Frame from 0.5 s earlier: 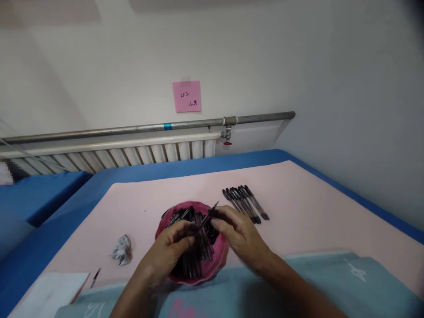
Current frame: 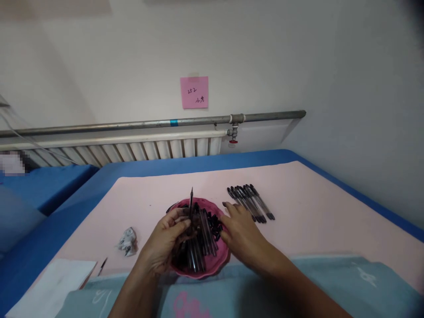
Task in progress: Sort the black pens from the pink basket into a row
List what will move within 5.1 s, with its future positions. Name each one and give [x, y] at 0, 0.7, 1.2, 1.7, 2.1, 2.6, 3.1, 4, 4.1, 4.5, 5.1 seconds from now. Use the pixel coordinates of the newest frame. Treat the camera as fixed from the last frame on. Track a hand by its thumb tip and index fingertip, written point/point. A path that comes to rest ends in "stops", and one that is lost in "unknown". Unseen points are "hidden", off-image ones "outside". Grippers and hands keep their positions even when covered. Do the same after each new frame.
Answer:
black pen with clear barrel: [191, 210] [182, 210] [188, 212] [189, 214] [189, 214] [189, 214] [192, 214] [210, 211] [210, 211] [209, 212] [207, 214]
left hand: [193, 219]/[193, 210] [189, 215]/[186, 208] [196, 216]/[192, 209] [196, 217]/[192, 211] [197, 216]/[193, 210] [197, 217]/[193, 210] [199, 220]/[197, 211] [160, 217]/[166, 213] [161, 216]/[167, 213] [177, 214]/[182, 210] [183, 211]/[188, 211]
right hand: [225, 228]/[218, 222] [215, 228]/[207, 225] [210, 232]/[207, 229] [211, 235]/[207, 226] [213, 232]/[205, 224] [212, 235]/[204, 225] [209, 236]/[207, 230] [213, 223]/[211, 224] [213, 222]/[211, 223] [212, 223]/[210, 224] [210, 226]/[207, 225]

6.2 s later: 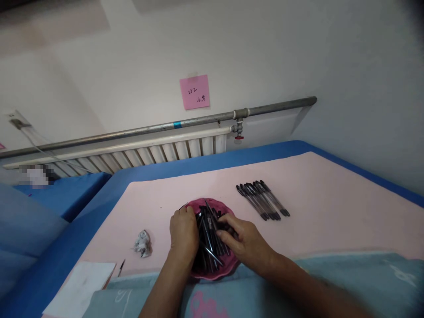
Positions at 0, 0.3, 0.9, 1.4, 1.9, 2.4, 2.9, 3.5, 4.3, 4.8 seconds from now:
black pen with clear barrel: [215, 218] [212, 228] [209, 229] [212, 232] [213, 229] [213, 227] [216, 211] [214, 213] [212, 217] [212, 217]
left hand: [188, 215]/[192, 215] [182, 207]/[181, 203] [191, 210]/[187, 206] [204, 218]/[202, 216] [181, 220]/[183, 219] [182, 231]/[186, 228] [175, 223]/[179, 223] [171, 219]/[176, 217] [180, 219]/[184, 214] [177, 216]/[180, 213]
right hand: [219, 230]/[215, 228] [218, 236]/[212, 235] [218, 237]/[211, 237] [219, 237]/[214, 238] [218, 234]/[212, 232] [218, 234]/[212, 233] [221, 223]/[217, 220] [220, 224]/[215, 222] stops

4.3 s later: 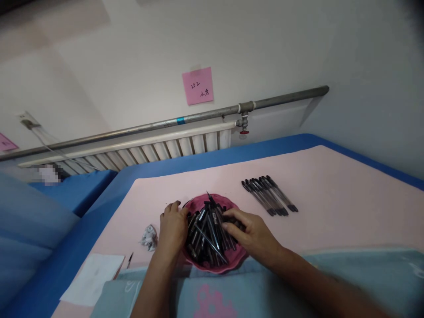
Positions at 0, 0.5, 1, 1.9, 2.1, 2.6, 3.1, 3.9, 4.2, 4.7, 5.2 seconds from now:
black pen with clear barrel: [218, 212] [217, 212] [215, 225] [217, 227] [216, 225] [215, 225] [216, 224] [216, 226] [215, 226] [219, 227] [218, 224]
left hand: [185, 214]/[189, 209] [182, 211]/[185, 208] [191, 207]/[189, 203] [204, 210]/[200, 212] [203, 209]/[202, 207] [203, 206]/[202, 206] [204, 207]/[202, 208] [204, 209]/[202, 208] [204, 210]/[201, 211] [203, 214]/[206, 209] [203, 243]/[205, 249]
right hand: [224, 222]/[219, 219] [225, 222]/[221, 220] [223, 234]/[217, 233] [223, 235]/[219, 235] [222, 233]/[217, 233] [222, 233]/[217, 233] [222, 233]/[218, 234] [223, 234]/[217, 234] [223, 234]/[217, 235] [225, 234]/[220, 238] [226, 233]/[219, 233]

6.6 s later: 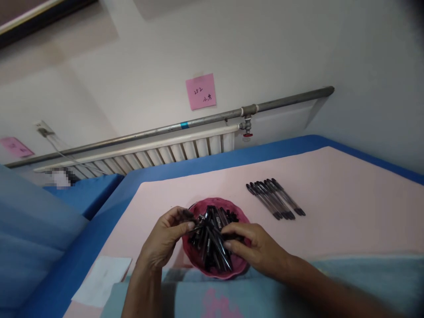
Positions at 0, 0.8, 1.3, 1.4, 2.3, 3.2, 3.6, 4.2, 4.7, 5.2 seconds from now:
black pen with clear barrel: [216, 230] [214, 229] [210, 227] [210, 226] [277, 187] hidden hidden hidden hidden hidden
black pen cap: [193, 223] [188, 207] [191, 208] [194, 209] [267, 177] hidden hidden hidden hidden hidden
left hand: [196, 225]/[193, 217] [189, 208]/[188, 207] [192, 207]/[189, 207] [197, 209]/[193, 208] [213, 218]/[215, 213] [200, 218]/[203, 219] [192, 215]/[195, 217] [187, 215]/[190, 215] [222, 234]/[220, 232] [208, 240]/[208, 233]
right hand: [228, 242]/[221, 241] [226, 242]/[220, 240] [226, 244]/[221, 244] [225, 243]/[222, 244] [282, 195]/[279, 200] [232, 230]/[232, 232] [228, 230]/[231, 231] [233, 225]/[229, 227] [241, 220]/[234, 219] [241, 221]/[233, 216]

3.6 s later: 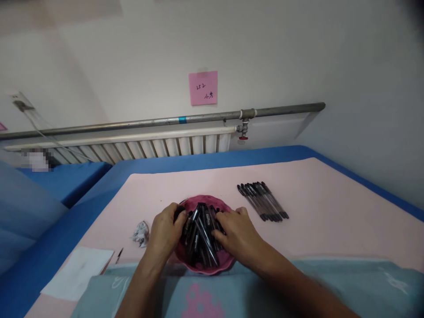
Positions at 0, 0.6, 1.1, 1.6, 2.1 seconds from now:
left hand: [183, 210]/[186, 212] [178, 209]/[181, 210] [212, 231]/[209, 228] [197, 236]/[197, 228] [214, 229]/[204, 225]
right hand: [218, 227]/[220, 228] [223, 223]/[218, 224] [231, 218]/[224, 216] stops

